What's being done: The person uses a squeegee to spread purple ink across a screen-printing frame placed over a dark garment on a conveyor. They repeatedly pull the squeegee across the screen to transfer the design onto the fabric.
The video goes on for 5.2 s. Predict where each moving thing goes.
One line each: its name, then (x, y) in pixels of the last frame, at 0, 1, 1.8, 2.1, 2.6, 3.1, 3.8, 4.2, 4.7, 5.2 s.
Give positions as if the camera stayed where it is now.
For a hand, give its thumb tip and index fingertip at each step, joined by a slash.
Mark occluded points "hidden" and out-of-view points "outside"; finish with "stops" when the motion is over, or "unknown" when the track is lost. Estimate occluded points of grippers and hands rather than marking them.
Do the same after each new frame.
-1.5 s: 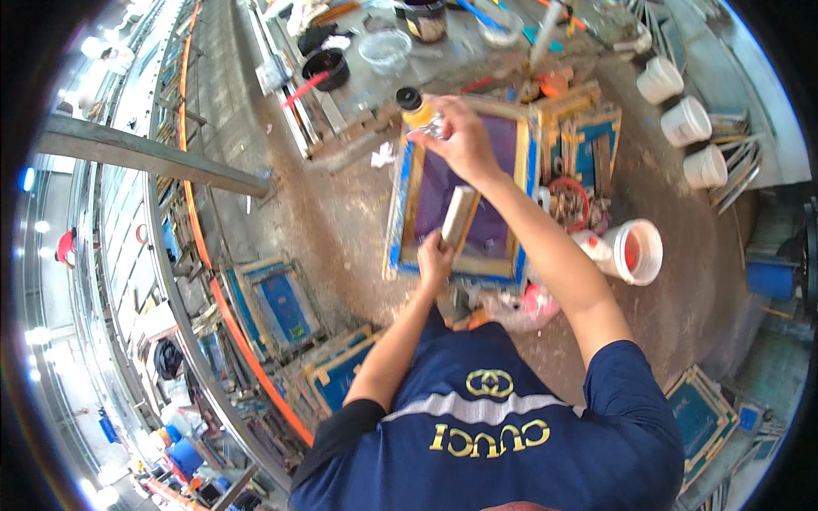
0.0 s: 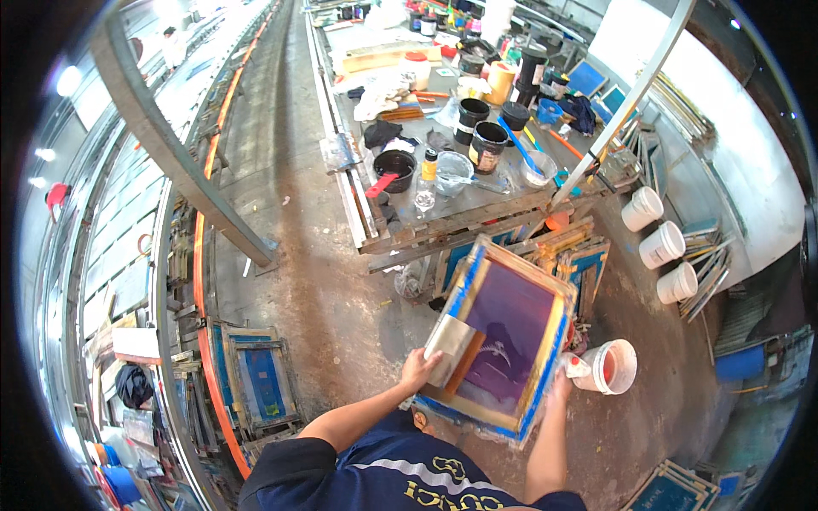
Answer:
purple printing screen with blue-taped wooden frame: (498, 337) (284, 193) (255, 84) (238, 74) (242, 48) (255, 28) (247, 22) (265, 13) (267, 11) (272, 4)
wooden squeegee with orange blade: (452, 354) (223, 206) (212, 114) (201, 105) (213, 69) (230, 46) (223, 41) (241, 28) (245, 24) (252, 15)
left hand: (442, 353)/(431, 355) (200, 214)/(219, 220) (201, 120)/(209, 123) (191, 110)/(198, 112) (205, 71)/(209, 75) (223, 47)/(227, 51) (218, 41)/(220, 45) (236, 28)/(237, 31) (241, 23)/(242, 27) (248, 14)/(249, 17)
right hand: (562, 365)/(555, 367) (434, 155)/(430, 150) (325, 67)/(323, 69) (291, 55)/(291, 57) (286, 34)/(286, 35) (289, 17)/(290, 18) (270, 12)/(271, 14) (285, 5)/(286, 7) stops

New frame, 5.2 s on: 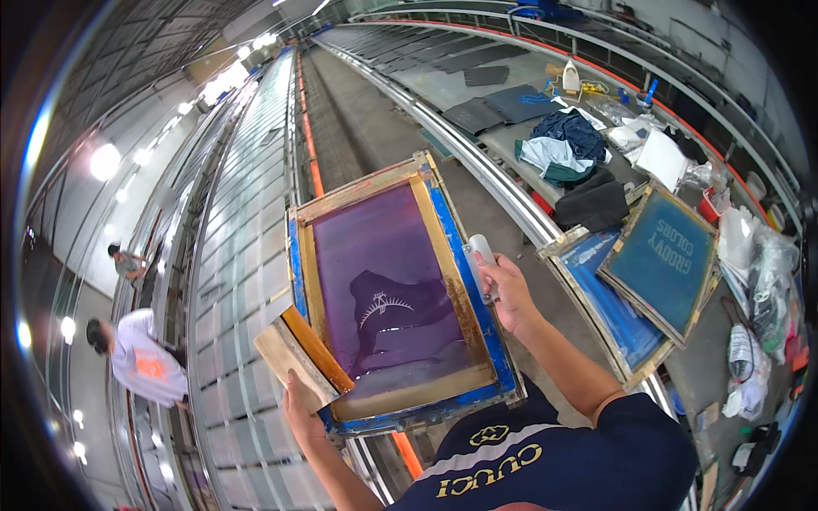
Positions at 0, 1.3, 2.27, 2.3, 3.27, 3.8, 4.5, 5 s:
purple printing screen with blue-taped wooden frame: (387, 294) (339, 127) (331, 91) (332, 89) (401, 58) (411, 70) stops
wooden squeegee with orange blade: (303, 359) (284, 150) (295, 103) (296, 101) (377, 57) (396, 71) (393, 65) (395, 73)
left hand: (286, 377)/(296, 368) (277, 145)/(274, 158) (291, 100)/(290, 108) (292, 98)/(291, 107) (371, 56)/(375, 60) (392, 68)/(395, 74) (389, 65)/(390, 67) (393, 74)/(392, 74)
right hand: (478, 258)/(480, 262) (371, 90)/(373, 95) (354, 68)/(355, 70) (355, 67)/(357, 69) (413, 56)/(421, 58) (428, 76)/(433, 77) stops

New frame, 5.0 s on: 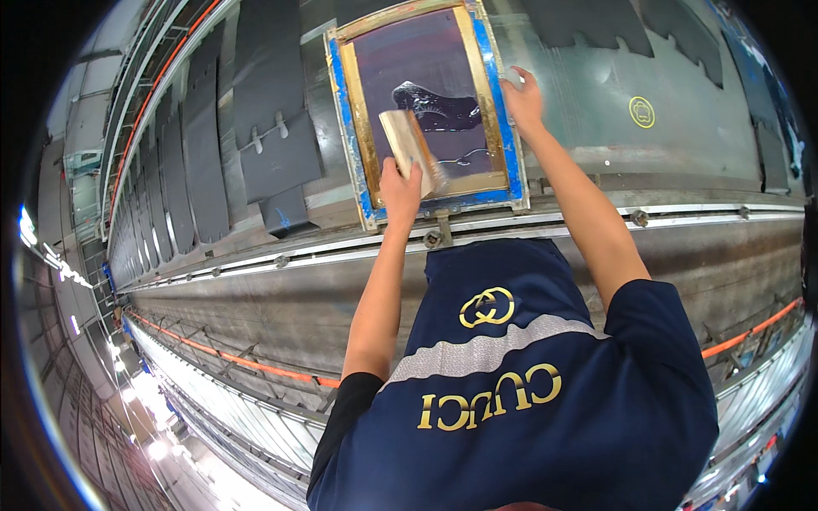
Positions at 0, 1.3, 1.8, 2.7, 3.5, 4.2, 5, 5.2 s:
wooden squeegee with orange blade: (412, 153) (463, 149) (420, 168) (434, 194) (422, 200) (377, 142) (367, 144) (391, 163)
left hand: (415, 163)/(402, 166) (464, 162)/(450, 160) (407, 190)/(403, 171) (415, 221)/(427, 197) (393, 222)/(407, 196) (350, 159)/(370, 141) (376, 145)/(359, 142) (390, 154)/(373, 153)

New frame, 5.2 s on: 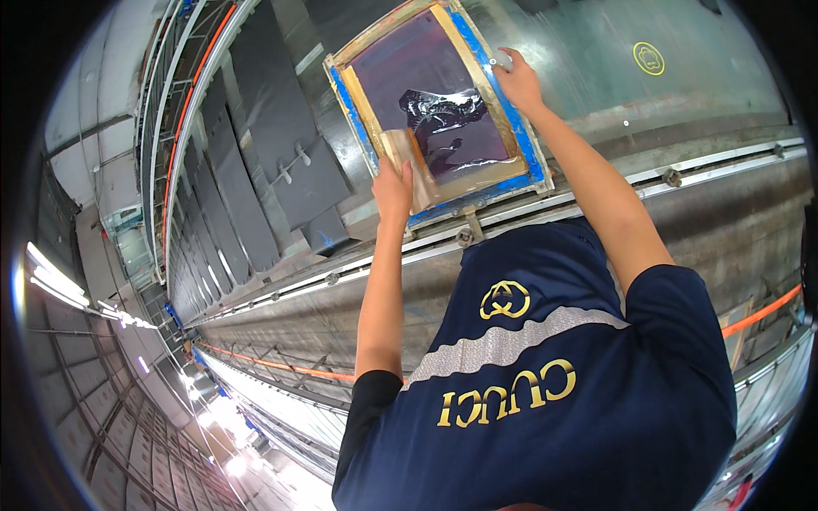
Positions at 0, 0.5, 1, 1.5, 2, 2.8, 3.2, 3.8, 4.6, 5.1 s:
wooden squeegee with orange blade: (409, 170) (434, 162) (473, 162) (475, 163) (420, 164) (417, 98) (455, 157) (444, 136) (457, 161) (474, 169)
left hand: (406, 162)/(390, 164) (424, 183)/(420, 165) (448, 171)/(463, 153) (444, 157)/(464, 150) (411, 187)/(402, 173) (405, 112)/(408, 92) (438, 182)/(442, 158) (427, 156)/(428, 138) (436, 178)/(438, 160) (457, 192)/(460, 166)
right hand: (494, 66)/(501, 49) (495, 67)/(502, 51) (497, 68)/(502, 50) (496, 64)/(502, 45) (493, 57)/(500, 41) (434, 72)/(424, 54) (500, 157)/(478, 139) (488, 135)/(469, 118) (498, 161)/(487, 142) (508, 52)/(509, 48)

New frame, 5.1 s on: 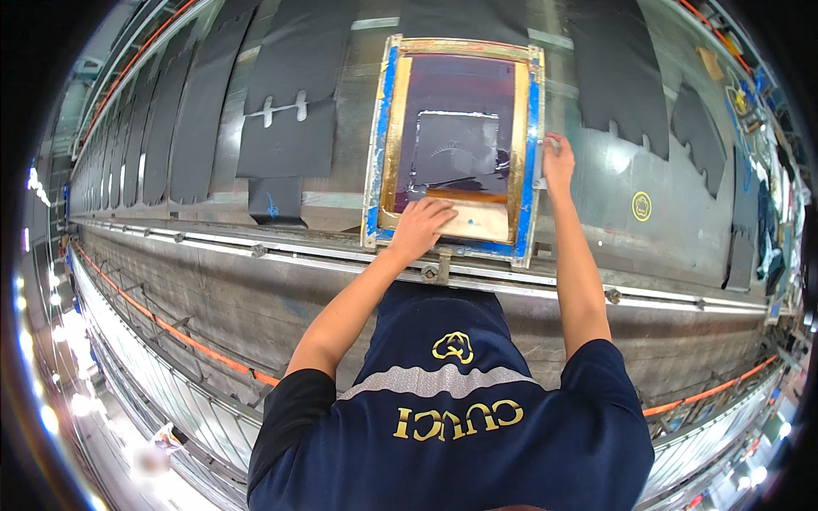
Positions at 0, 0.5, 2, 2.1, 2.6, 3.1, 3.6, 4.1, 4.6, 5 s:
purple printing screen with blue-taped wooden frame: (456, 141) (338, 136) (300, 140) (300, 140) (300, 140) (300, 140) (265, 139) (210, 153) stops
wooden squeegee with orange blade: (465, 217) (331, 207) (288, 179) (285, 187) (297, 146) (293, 191) (248, 198) (199, 200) (203, 171) (203, 163)
left hand: (437, 228)/(455, 208) (305, 218)/(318, 197) (274, 187)/(283, 174) (271, 192)/(279, 178) (279, 154)/(288, 144) (276, 199)/(282, 184) (237, 214)/(240, 195) (190, 213)/(193, 200) (193, 180)/(196, 171) (196, 170)/(199, 161)
right hand: (546, 140)/(547, 136) (431, 113)/(431, 111) (314, 195)/(306, 174) (311, 201)/(303, 180) (319, 157)/(313, 140) (373, 125)/(383, 119) (315, 109)/(325, 107) (242, 135)/(248, 133) (217, 146)/(223, 135) (214, 170)/(211, 157)

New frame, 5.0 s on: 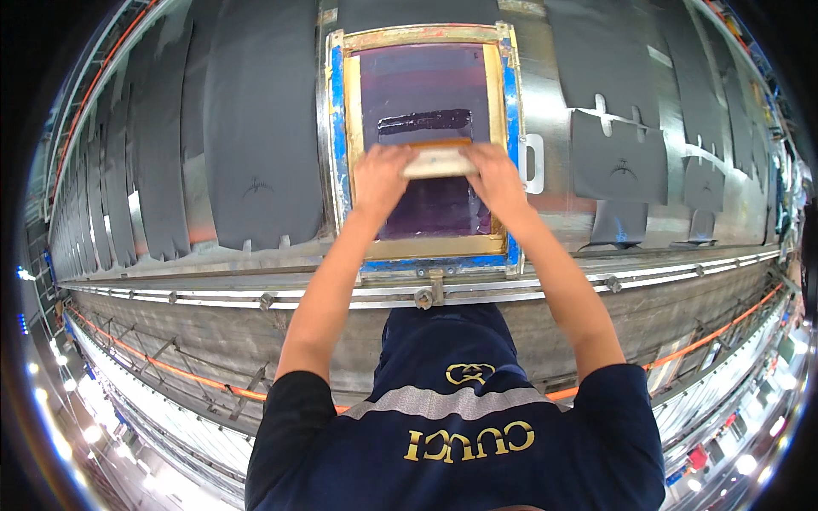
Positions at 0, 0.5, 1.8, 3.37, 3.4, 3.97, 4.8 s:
purple printing screen with blue-taped wooden frame: (426, 144) (426, 144) (286, 160) (271, 170) (271, 170) (271, 170) (178, 198)
wooden squeegee with orange blade: (433, 160) (433, 124) (297, 232) (266, 151) (269, 151) (278, 223) (183, 246)
left hand: (401, 171)/(416, 156) (395, 139)/(409, 125) (282, 251)/(282, 229) (250, 163)/(251, 148) (251, 165)/(254, 150) (260, 234)/(263, 220) (180, 260)/(175, 244)
right hand: (472, 175)/(465, 151) (472, 136)/(465, 118) (383, 123)/(386, 120) (295, 150)/(285, 137) (296, 154)/(287, 141) (353, 142)/(366, 131) (213, 168)/(222, 163)

